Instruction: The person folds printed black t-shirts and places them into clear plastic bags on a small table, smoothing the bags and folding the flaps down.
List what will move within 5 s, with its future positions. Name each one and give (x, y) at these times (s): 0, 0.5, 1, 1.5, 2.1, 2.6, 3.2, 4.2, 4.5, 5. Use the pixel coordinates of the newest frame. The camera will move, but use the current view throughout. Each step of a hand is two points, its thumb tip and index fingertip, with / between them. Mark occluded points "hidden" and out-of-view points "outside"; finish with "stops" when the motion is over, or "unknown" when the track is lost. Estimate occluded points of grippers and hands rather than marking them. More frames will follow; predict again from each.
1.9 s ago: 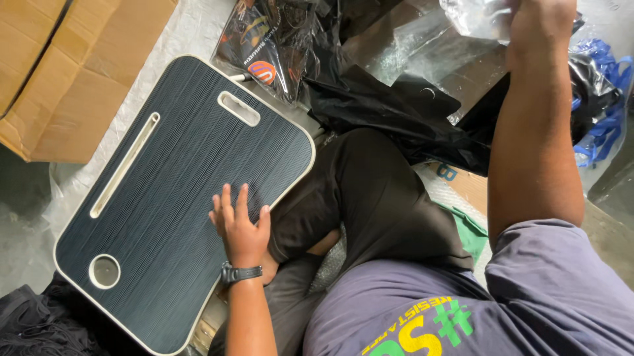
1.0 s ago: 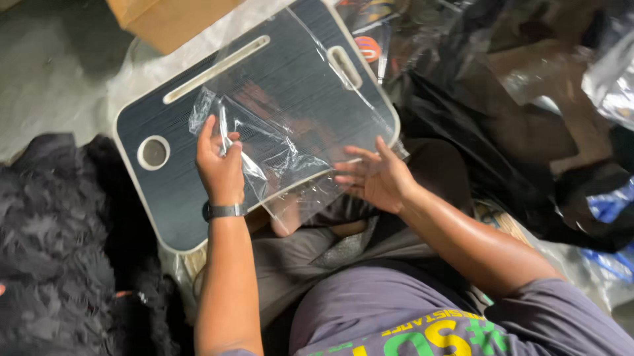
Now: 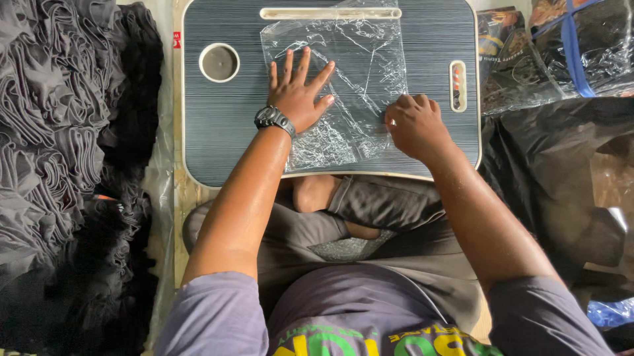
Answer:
clear plastic bag: (337, 89) (346, 90) (349, 87) (339, 88) (341, 92) (343, 87) (342, 89) (344, 76) stops
left hand: (334, 101)/(333, 68) (336, 102)/(337, 72) (335, 99)/(334, 65) (326, 153)/(319, 120) (308, 170)/(301, 174) (338, 160)/(353, 144) (363, 177)/(362, 156) (48, 269)/(46, 261) outside outside
right hand: (390, 130)/(389, 127) (402, 153)/(403, 157) (420, 204)/(411, 199) (424, 162)/(421, 133) (348, 113)/(355, 71) (342, 107)/(354, 65) (341, 106)/(354, 63) (332, 84)/(333, 73) (229, 154)/(218, 140) (218, 206)/(200, 191)

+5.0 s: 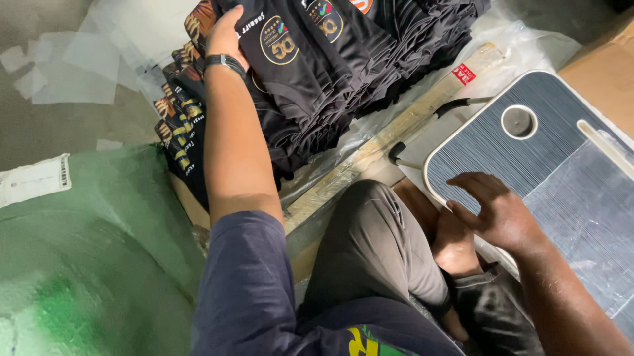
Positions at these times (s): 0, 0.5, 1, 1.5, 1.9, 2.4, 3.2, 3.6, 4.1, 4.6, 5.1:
clear plastic bag: (589, 213) (589, 213) (589, 213) (589, 213) (589, 213) (589, 213) (589, 213) (578, 211) (633, 243) outside outside
printed black t-shirt: (282, 54) (299, 32) (620, 263) outside outside outside outside outside (574, 325) outside outside
left hand: (242, 9)/(245, 16) (271, 23)/outside (510, 245)/(517, 222) outside outside outside (513, 260)/(534, 252) (517, 249)/(523, 247) (571, 303)/(599, 298) outside (629, 334)/outside
right hand: (450, 208)/(449, 188) (439, 201)/(436, 170) (530, 280)/outside outside outside outside outside outside (529, 313)/(542, 295) outside outside

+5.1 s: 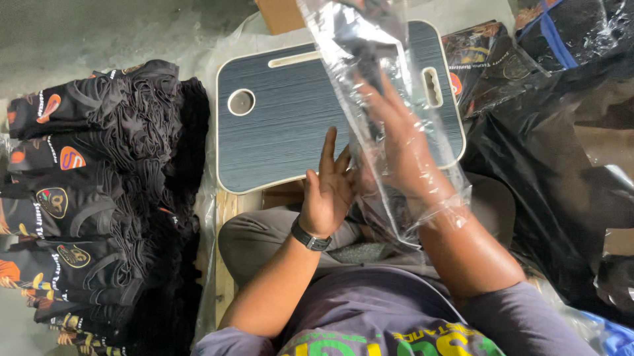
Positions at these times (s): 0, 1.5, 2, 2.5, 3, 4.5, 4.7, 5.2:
clear plastic bag: (381, 114) (341, 118) (336, 118) (348, 108) (325, 88) (336, 102) (332, 100) (325, 96)
printed black t-shirt: (369, 104) (348, 126) (345, 123) (356, 109) (342, 97) (347, 105) (346, 103) (344, 98)
left hand: (316, 178)/(340, 138) (300, 105)/(301, 112) (297, 105)/(303, 107) (296, 82)/(301, 88) (290, 76)/(276, 63) (327, 179)/(318, 150) (329, 182)/(315, 154) (332, 182)/(315, 159)
right hand: (359, 130)/(358, 81) (356, 123)/(353, 100) (385, 111)/(368, 87) (407, 144)/(397, 108) (357, 155)/(378, 146) (365, 178)/(358, 137) (348, 184)/(346, 148) (349, 174)/(342, 157)

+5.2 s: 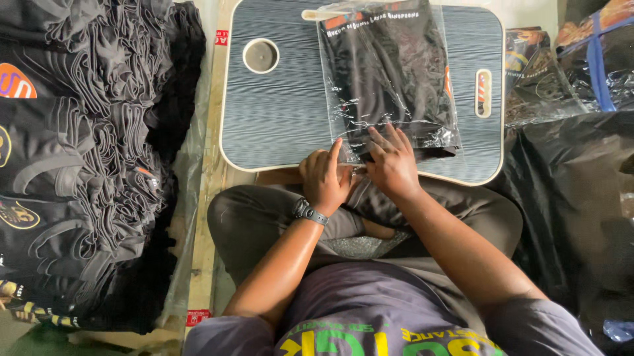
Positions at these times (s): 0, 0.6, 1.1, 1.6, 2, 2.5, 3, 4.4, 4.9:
clear plastic bag: (388, 81) (379, 84) (379, 75) (373, 86) (382, 88) (377, 84) (378, 81) hidden (537, 96)
printed black t-shirt: (388, 81) (379, 84) (379, 73) (374, 84) (382, 86) (377, 84) (378, 81) hidden (537, 96)
left hand: (351, 174)/(341, 145) (342, 175)/(338, 147) (336, 174)/(336, 149) (324, 162)/(322, 141) (337, 190)/(333, 162) (319, 153)/(316, 154) (325, 154)/(329, 149) (349, 215)/(345, 205) (344, 215)/(343, 209)
right hand: (369, 168)/(366, 147) (369, 168)/(379, 130) (343, 141)/(355, 101) (406, 194)/(407, 148) (423, 177)/(424, 168) (430, 149)/(434, 145) (429, 149)/(422, 141) unknown

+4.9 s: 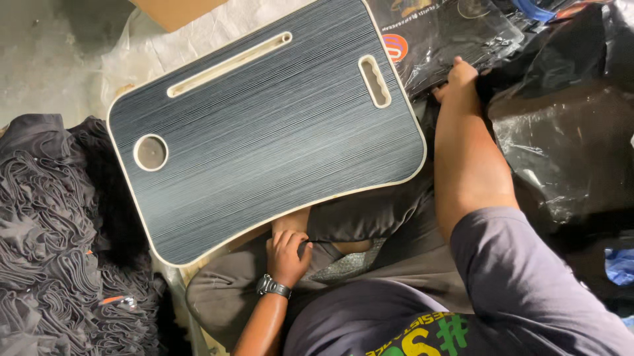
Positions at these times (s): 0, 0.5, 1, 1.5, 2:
clear plastic bag: (451, 35) (445, 46) stops
printed black t-shirt: (451, 35) (445, 46) stops
clear plastic bag: hidden hidden (538, 136) (551, 118) (309, 186)
left hand: (310, 249)/(308, 243) (310, 243)/(310, 241) (309, 244)/(312, 240) (308, 241)/(311, 237) (274, 248)/(291, 215)
right hand: (435, 81)/(459, 53) (600, 139)/(586, 136) (534, 168)/(545, 165) (558, 148)/(569, 153) (372, 234)/(366, 227)

